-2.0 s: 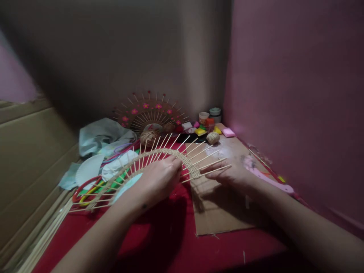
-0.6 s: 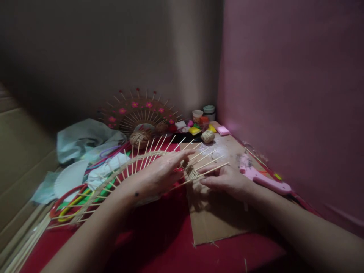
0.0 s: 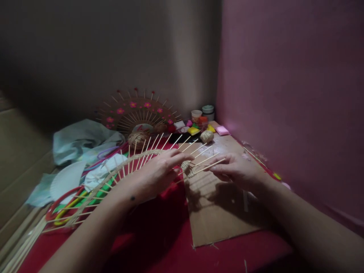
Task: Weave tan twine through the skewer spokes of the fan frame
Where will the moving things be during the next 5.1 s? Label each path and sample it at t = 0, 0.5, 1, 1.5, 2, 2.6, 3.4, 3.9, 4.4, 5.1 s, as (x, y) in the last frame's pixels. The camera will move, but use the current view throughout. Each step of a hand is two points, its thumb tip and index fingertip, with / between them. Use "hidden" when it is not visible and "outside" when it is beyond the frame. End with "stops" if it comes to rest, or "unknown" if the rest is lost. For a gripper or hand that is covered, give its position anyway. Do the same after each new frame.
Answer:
woven fan frame with skewer spokes: (126, 173) (125, 174) (123, 175) (122, 175) (124, 176) (140, 173) (124, 154) (118, 153) stops
left hand: (178, 170)/(195, 163) (180, 172)/(194, 168) (178, 168)/(193, 166) (179, 166)/(192, 166) (180, 168)/(194, 161) (182, 192)/(192, 191) (151, 174)/(155, 174) (147, 172)/(143, 172) (148, 176)/(147, 175) (148, 176)/(147, 175)
right hand: (209, 170)/(204, 170) (217, 154)/(217, 159) (211, 199)/(206, 202) (196, 175)/(194, 181) (196, 169)/(198, 177) (202, 166)/(202, 175) (198, 158)/(197, 161) (186, 158)/(181, 167) (190, 159)/(185, 166) (189, 161)/(187, 169)

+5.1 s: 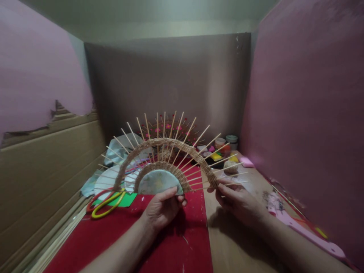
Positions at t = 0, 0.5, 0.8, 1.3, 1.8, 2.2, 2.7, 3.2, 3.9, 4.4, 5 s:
woven fan frame with skewer spokes: (160, 165) (161, 166) (164, 168) (165, 174) (164, 176) (164, 177) (165, 179) (165, 180) stops
left hand: (179, 190)/(177, 189) (181, 190)/(178, 190) (181, 189)/(180, 191) (210, 186)/(215, 192) (213, 189)/(212, 187) (213, 192)/(215, 189) (213, 197)/(214, 195) (215, 199)/(213, 196) (215, 198)/(216, 194) (217, 202)/(217, 204) (217, 205)/(215, 205)
right hand: (218, 185)/(214, 192) (218, 185)/(210, 194) (217, 184)/(211, 196) (213, 189)/(216, 207) (222, 200)/(222, 202) (219, 196)/(224, 201) (230, 190)/(231, 194) (255, 204)/(255, 211) (229, 186)/(227, 188) (223, 191)/(224, 193) (236, 182)/(235, 185)

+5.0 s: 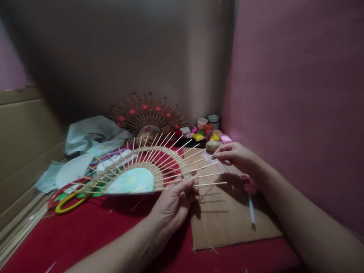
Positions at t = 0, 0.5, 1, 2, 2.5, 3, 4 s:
woven fan frame with skewer spokes: (138, 165) (138, 165) (138, 166) (140, 168) (141, 169) (142, 170) (144, 172)
left hand: (195, 180)/(194, 180) (195, 181)/(194, 181) (197, 180)/(200, 184) (199, 184)/(200, 186) (202, 187)/(203, 192) (205, 190)/(206, 192) (207, 192)/(213, 196)
right hand: (214, 157)/(214, 160) (208, 155)/(208, 158) (191, 181)/(195, 188) (196, 161)/(197, 163) (206, 151)/(205, 154) (210, 147)/(209, 147) unknown

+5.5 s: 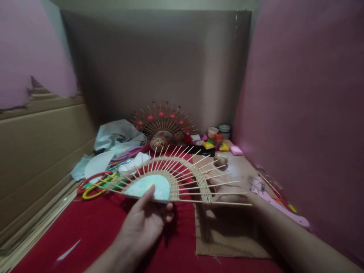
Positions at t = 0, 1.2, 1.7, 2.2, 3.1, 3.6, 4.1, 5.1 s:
woven fan frame with skewer spokes: (155, 172) (176, 159) (170, 170) (180, 177) (190, 193) (192, 196) (191, 198) (190, 204)

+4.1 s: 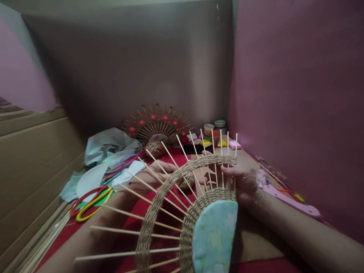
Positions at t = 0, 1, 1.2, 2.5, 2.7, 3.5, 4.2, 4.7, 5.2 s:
woven fan frame with skewer spokes: (195, 205) (194, 212) (194, 212) (193, 213) (193, 212) (193, 212) (189, 212) (182, 200) (181, 202)
left hand: (180, 179)/(184, 180) (160, 165)/(159, 167) (157, 160)/(157, 161) unknown
right hand: (221, 169)/(202, 163) (218, 170)/(208, 172) (216, 168)/(204, 171) (217, 168)/(205, 170) (218, 168)/(201, 169) (218, 167)/(201, 168) (222, 183)/(198, 174) (211, 210)/(195, 205) (212, 204)/(199, 201)

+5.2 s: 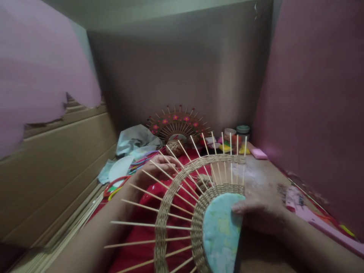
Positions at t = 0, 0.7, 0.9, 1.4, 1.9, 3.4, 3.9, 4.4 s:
woven fan frame with skewer spokes: (202, 203) (202, 204) (203, 204) (202, 204) (203, 204) (208, 198) stops
right hand: (236, 212)/(220, 206) (235, 208)/(226, 209) (234, 207)/(228, 209) (234, 206)/(227, 209) (235, 207)/(225, 206) (236, 191)/(229, 188) (236, 189)/(230, 184) (235, 187)/(231, 184)

